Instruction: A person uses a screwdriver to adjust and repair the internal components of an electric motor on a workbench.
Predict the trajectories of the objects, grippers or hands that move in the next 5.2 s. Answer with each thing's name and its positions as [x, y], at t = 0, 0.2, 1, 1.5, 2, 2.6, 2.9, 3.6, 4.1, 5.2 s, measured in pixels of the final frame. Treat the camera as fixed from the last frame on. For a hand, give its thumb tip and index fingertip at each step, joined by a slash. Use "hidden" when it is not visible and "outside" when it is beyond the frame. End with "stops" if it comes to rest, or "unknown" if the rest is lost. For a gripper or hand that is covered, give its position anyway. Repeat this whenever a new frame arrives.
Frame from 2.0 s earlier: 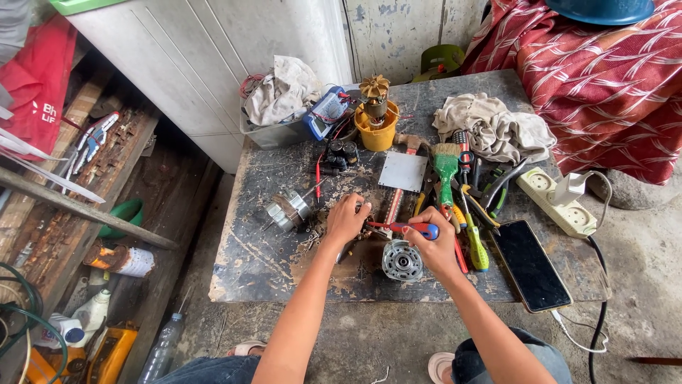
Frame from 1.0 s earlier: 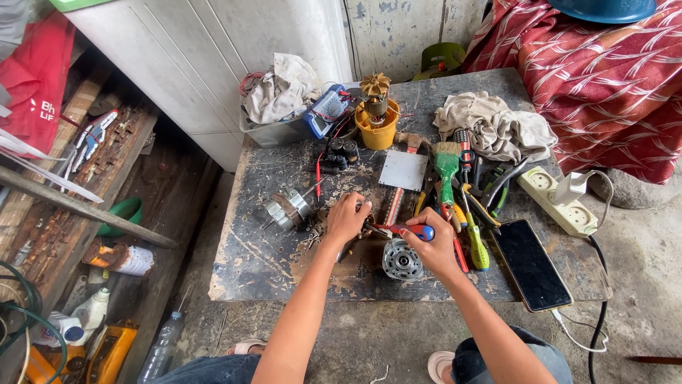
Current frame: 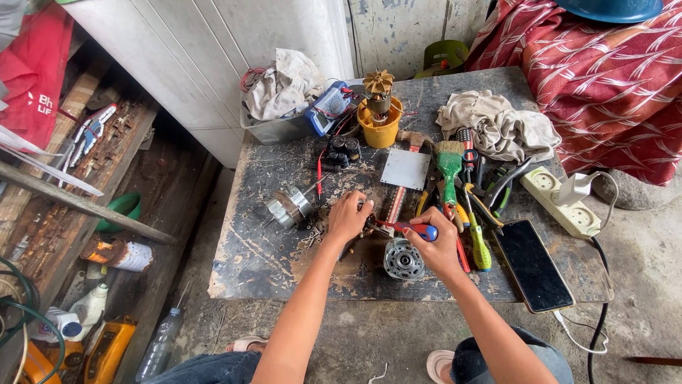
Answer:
red and blue screwdriver: [406, 227] [406, 227] [402, 230] [405, 229] [406, 230] [405, 228] [403, 235] [399, 238] [398, 240] [403, 233]
right hand: [407, 228]/[413, 223] [408, 228]/[413, 222] [403, 230]/[408, 226] [406, 228]/[412, 224] [405, 229]/[412, 224] [404, 229]/[411, 225] [403, 236]/[409, 232] [396, 243]/[404, 237] [396, 245]/[403, 238] [401, 236]/[408, 232]

